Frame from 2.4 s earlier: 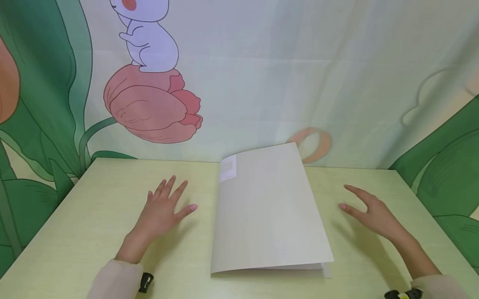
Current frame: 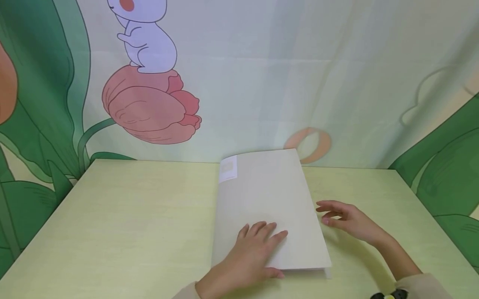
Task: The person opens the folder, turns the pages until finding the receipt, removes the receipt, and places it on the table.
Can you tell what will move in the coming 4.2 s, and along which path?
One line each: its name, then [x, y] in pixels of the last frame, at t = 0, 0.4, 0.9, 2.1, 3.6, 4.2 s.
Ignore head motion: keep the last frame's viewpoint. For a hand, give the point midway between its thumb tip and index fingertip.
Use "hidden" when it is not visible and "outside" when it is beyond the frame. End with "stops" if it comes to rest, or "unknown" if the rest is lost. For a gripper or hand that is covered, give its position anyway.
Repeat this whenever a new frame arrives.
beige folder: [266, 212] [266, 211] [265, 215] [265, 210] [253, 201] [243, 200]
left hand: [282, 245] [281, 243] [278, 250] [293, 247] [276, 216] [265, 214]
right hand: [313, 207] [311, 211] [310, 216] [311, 218] stops

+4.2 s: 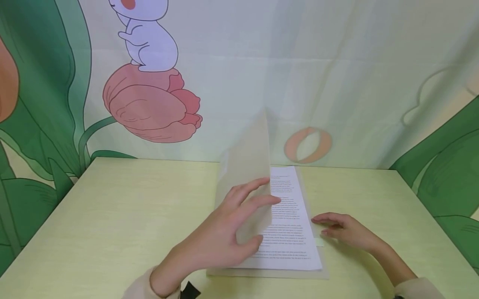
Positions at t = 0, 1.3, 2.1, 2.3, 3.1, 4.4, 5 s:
beige folder: [243, 199] [213, 210] [210, 211] [209, 213] stops
left hand: [265, 214] [156, 210] [116, 221] [114, 228] [127, 243] [154, 233] [178, 224]

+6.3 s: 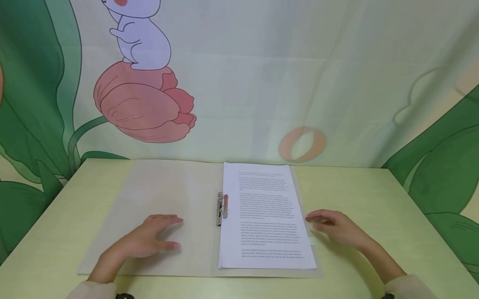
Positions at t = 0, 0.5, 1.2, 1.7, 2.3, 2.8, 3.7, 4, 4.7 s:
right hand: [303, 216] [300, 209] [297, 208] [296, 208] [295, 206] [296, 205] [286, 205] [283, 204] [278, 204]

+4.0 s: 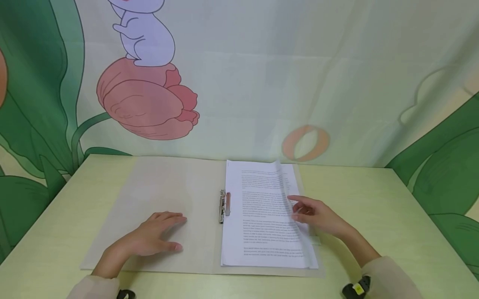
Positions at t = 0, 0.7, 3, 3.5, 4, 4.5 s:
white printed page: [266, 211] [267, 211] [264, 209] [256, 208] [251, 208] [248, 207]
right hand: [285, 203] [281, 203] [264, 200] [259, 200] [254, 201] [252, 201]

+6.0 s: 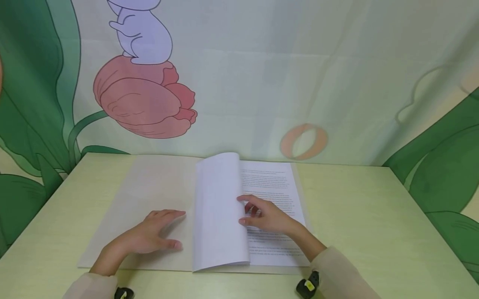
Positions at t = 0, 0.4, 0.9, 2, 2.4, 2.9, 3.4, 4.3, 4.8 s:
white printed page: [224, 209] [217, 210] [214, 211] [211, 213] [210, 212] [208, 212] stops
right hand: [239, 206] [236, 208] [234, 210] [233, 210] [235, 210] [253, 206] [272, 207] [286, 208] [286, 208]

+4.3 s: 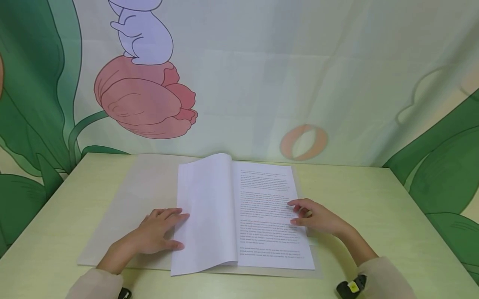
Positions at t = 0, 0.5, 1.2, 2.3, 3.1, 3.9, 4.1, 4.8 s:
white printed page: [207, 213] [206, 214] [205, 214] [201, 213] [198, 215] [195, 215] hidden hidden
left hand: [192, 223] [192, 224] [190, 225] [186, 224] [183, 224] [179, 224] unknown

